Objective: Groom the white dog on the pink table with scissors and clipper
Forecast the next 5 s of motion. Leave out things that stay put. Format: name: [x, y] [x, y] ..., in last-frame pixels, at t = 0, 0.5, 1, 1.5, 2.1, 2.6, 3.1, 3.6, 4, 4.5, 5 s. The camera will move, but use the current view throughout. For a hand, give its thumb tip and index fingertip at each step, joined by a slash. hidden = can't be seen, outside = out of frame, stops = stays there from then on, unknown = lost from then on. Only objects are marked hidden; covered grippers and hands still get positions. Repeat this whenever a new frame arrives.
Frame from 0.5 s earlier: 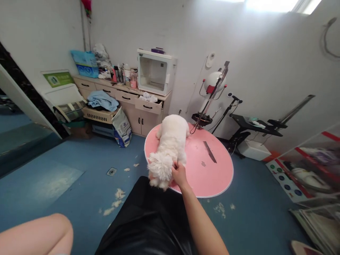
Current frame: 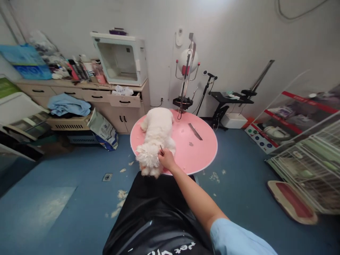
metal scissor-style forceps: [162, 151] [161, 152] [161, 153] [169, 175] [161, 171] stops
right hand: [160, 155]/[160, 157] [156, 156]/[157, 152] [156, 156]/[157, 151] [162, 169]/[162, 166] [158, 179]/[158, 164] [157, 173]/[155, 162] [157, 173]/[157, 163] [157, 179]/[158, 165] [155, 174]/[157, 165] [155, 178]/[154, 166] [156, 176]/[156, 162]

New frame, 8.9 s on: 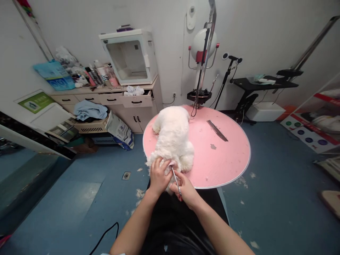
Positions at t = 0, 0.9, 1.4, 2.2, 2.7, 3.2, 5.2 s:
metal scissor-style forceps: [176, 183] [178, 188] [177, 184] [176, 188] [176, 188] [176, 192] [225, 188]
left hand: [169, 169]/[170, 161] [169, 169]/[170, 163] [170, 169]/[171, 163] [169, 169]/[171, 161] [169, 169]/[170, 162] [169, 177]/[171, 181] unknown
right hand: [168, 187]/[169, 171] [168, 197]/[168, 176] [168, 186]/[168, 173] [169, 197]/[170, 175] [169, 197]/[168, 176] [173, 197]/[172, 178] [296, 214]/[282, 184]

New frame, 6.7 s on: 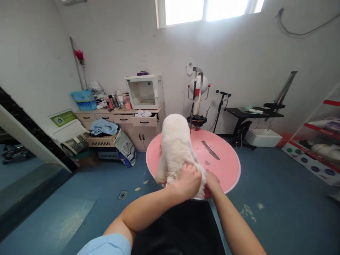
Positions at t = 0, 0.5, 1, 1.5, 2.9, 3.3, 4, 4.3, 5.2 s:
metal scissor-style forceps: hidden [215, 193] [199, 180] [185, 168] [200, 192] [190, 187] [188, 181] stops
white dog: [177, 152] [174, 154] [173, 151] [177, 150] [176, 147] stops
left hand: [198, 181]/[196, 176] [185, 176]/[187, 175] [177, 173]/[177, 172] [174, 168]/[175, 167] [182, 168]/[180, 164] stops
right hand: [199, 178]/[202, 176] [207, 180]/[205, 187] unknown

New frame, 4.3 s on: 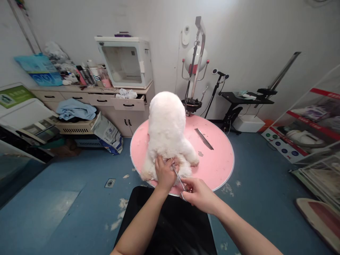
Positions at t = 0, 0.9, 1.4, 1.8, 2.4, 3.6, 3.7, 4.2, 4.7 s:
metal scissor-style forceps: [181, 181] [180, 181] [181, 182] [177, 189] [179, 183] [181, 184] [180, 182] [187, 183] [184, 180]
right hand: [183, 192]/[181, 192] [181, 182]/[176, 180] [184, 181]/[176, 181] [179, 190]/[173, 185] [185, 181]/[175, 181] [186, 186]/[176, 185] [184, 184]/[175, 183] [182, 186]/[181, 178] [190, 193]/[185, 187]

